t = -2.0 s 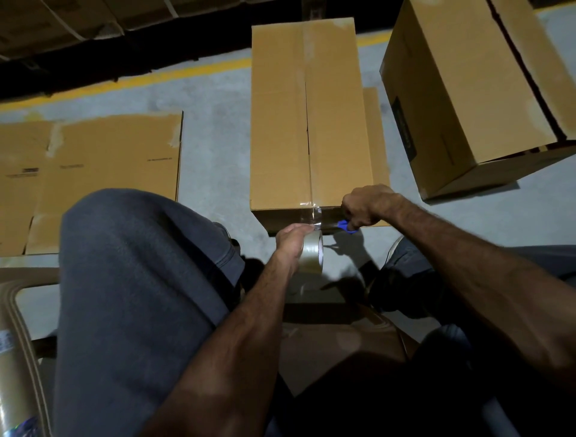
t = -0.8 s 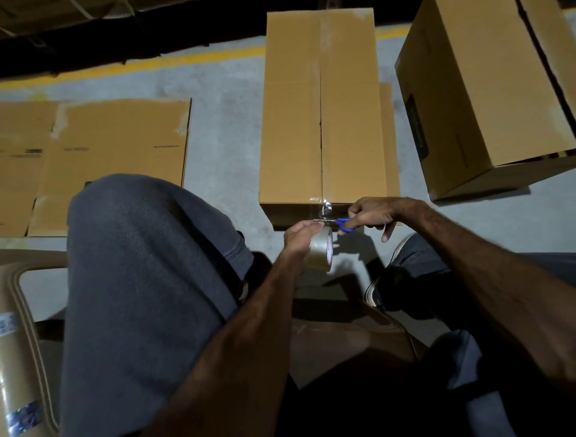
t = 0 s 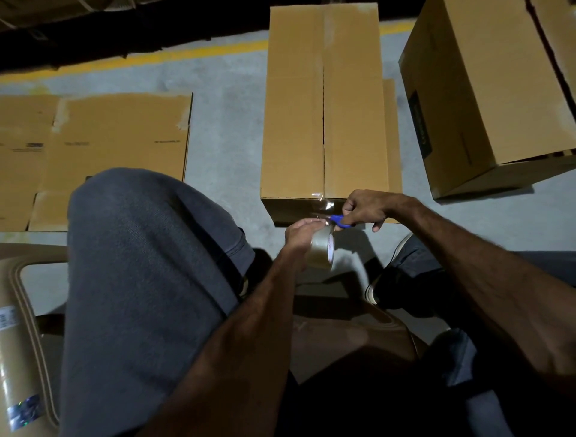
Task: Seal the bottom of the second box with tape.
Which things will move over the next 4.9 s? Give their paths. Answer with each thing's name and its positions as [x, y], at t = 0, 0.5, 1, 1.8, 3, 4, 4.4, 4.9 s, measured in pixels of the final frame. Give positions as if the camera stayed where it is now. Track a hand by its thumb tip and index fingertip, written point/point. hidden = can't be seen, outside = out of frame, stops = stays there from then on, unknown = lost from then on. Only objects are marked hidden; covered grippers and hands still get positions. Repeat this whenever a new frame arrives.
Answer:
roll of clear packing tape: [321, 246] [316, 258] [269, 135] [280, 116] [291, 113] [291, 111] [293, 107] [294, 99]
small blue-handled scissors: [333, 218] [361, 231] [364, 168] [365, 162] stops
left hand: [326, 226]/[325, 225] [325, 232]/[324, 232] [287, 94]/[283, 97] [295, 72]/[288, 71] [310, 70]/[302, 71] [308, 67]/[302, 68] [311, 63]/[303, 62] [310, 56]/[304, 56]
right hand: [340, 228]/[353, 226] [379, 238]/[383, 243] [367, 180]/[382, 181] [305, 213]/[309, 203] [322, 193]/[316, 203] [319, 198]/[305, 212] [322, 198]/[304, 213] [327, 185]/[332, 178]

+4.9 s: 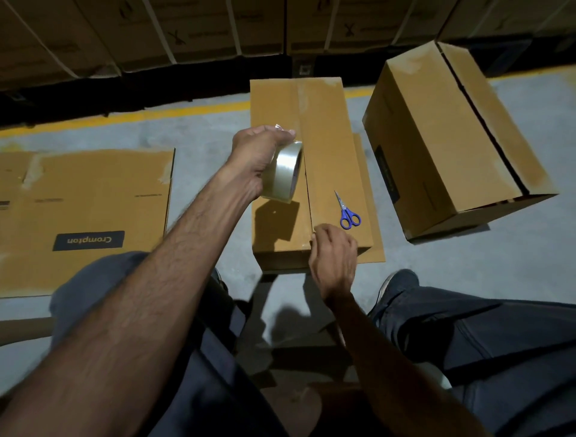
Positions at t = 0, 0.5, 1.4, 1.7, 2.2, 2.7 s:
roll of clear packing tape: [283, 171] [279, 134] [259, 92] [270, 90] [263, 94] [269, 90]
left hand: [296, 137]/[290, 136] [292, 97]/[285, 98] [264, 59]/[263, 60] [274, 58]/[273, 59] [268, 62]/[266, 64] [277, 54]/[275, 55]
right hand: [313, 239]/[317, 231] [292, 204]/[302, 183] [285, 98]/[294, 83] [287, 93]/[292, 79] [287, 86]/[311, 83] [292, 174]/[310, 157]

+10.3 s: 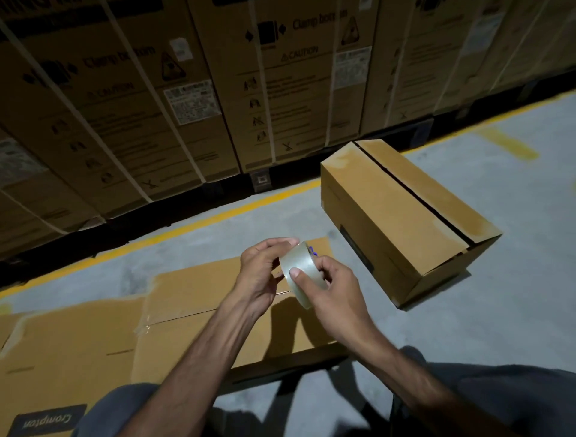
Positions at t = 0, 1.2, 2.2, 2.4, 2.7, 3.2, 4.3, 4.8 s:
roll of clear packing tape: [302, 275] [359, 249] [349, 243] [349, 242] [348, 242] [348, 240] [347, 240] [355, 262]
left hand: [297, 247]/[296, 245] [336, 221]/[331, 216] [325, 235]/[321, 231] [325, 236]/[321, 232] [325, 238]/[321, 236] [320, 239]/[321, 239] [325, 236]/[317, 247] [323, 237]/[311, 244]
right hand: [294, 268]/[300, 275] [340, 243]/[348, 262] [338, 240]/[342, 255] [338, 239]/[342, 253] [336, 240]/[342, 253] [332, 240]/[340, 254] [334, 240]/[339, 255] [340, 255]/[343, 276]

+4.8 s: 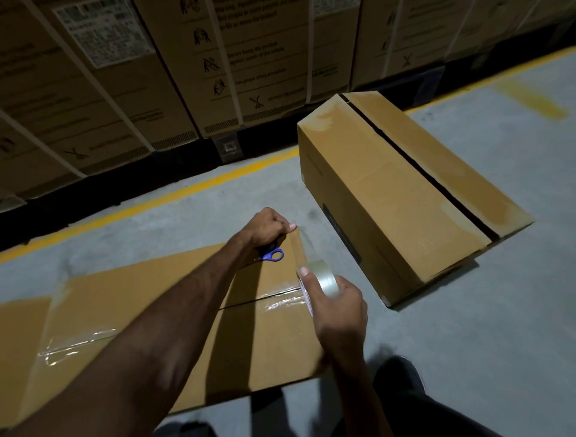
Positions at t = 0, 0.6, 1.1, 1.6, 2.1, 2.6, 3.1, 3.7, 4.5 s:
roll of clear packing tape: [320, 284] [348, 355] [354, 382] [351, 399] [350, 396] [347, 392] [346, 432] [334, 428] [334, 428]
small blue-handled scissors: [268, 257] [268, 257] [268, 257] [268, 257] [268, 257] [268, 257] [268, 257] [268, 257] [281, 267]
left hand: [293, 226]/[276, 236] [294, 226]/[282, 240] [293, 224]/[278, 235] [293, 224]/[276, 235] [293, 223]/[279, 238] [291, 224]/[287, 232] [308, 361]/[312, 364] [238, 324]/[236, 327] [239, 305]/[238, 309]
right hand: [303, 266]/[311, 289] [335, 329]/[345, 368] [343, 351]/[349, 390] [345, 373]/[349, 403] [343, 374]/[347, 402] [343, 371]/[347, 401] [350, 381]/[362, 397] [278, 288]/[279, 285] [293, 268]/[298, 264]

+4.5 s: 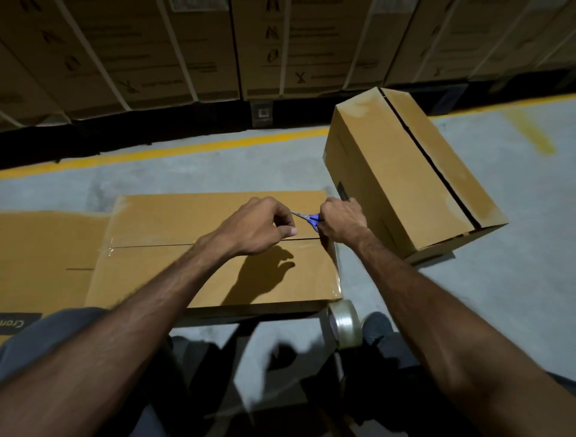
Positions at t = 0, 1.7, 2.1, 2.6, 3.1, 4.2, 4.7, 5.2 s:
roll of clear packing tape: [342, 324] [355, 350] [358, 353] [358, 351] [359, 352] [357, 356] [357, 361] [342, 321]
small blue-handled scissors: [310, 219] [377, 303] [370, 312] [362, 307] [360, 311] [360, 309] [365, 313] [389, 272]
left hand: [296, 227]/[292, 231] [345, 328]/[341, 316] [347, 331]/[350, 328] [350, 329]/[351, 326] [352, 328]/[352, 327] [352, 331]/[353, 331] [354, 333]/[355, 336] [347, 290]/[345, 289]
right hand: [322, 220]/[326, 218] [394, 322]/[395, 303] [382, 328]/[386, 311] [375, 324]/[376, 313] [373, 326]/[377, 317] [373, 323]/[381, 314] [381, 323]/[386, 313] [393, 285]/[415, 292]

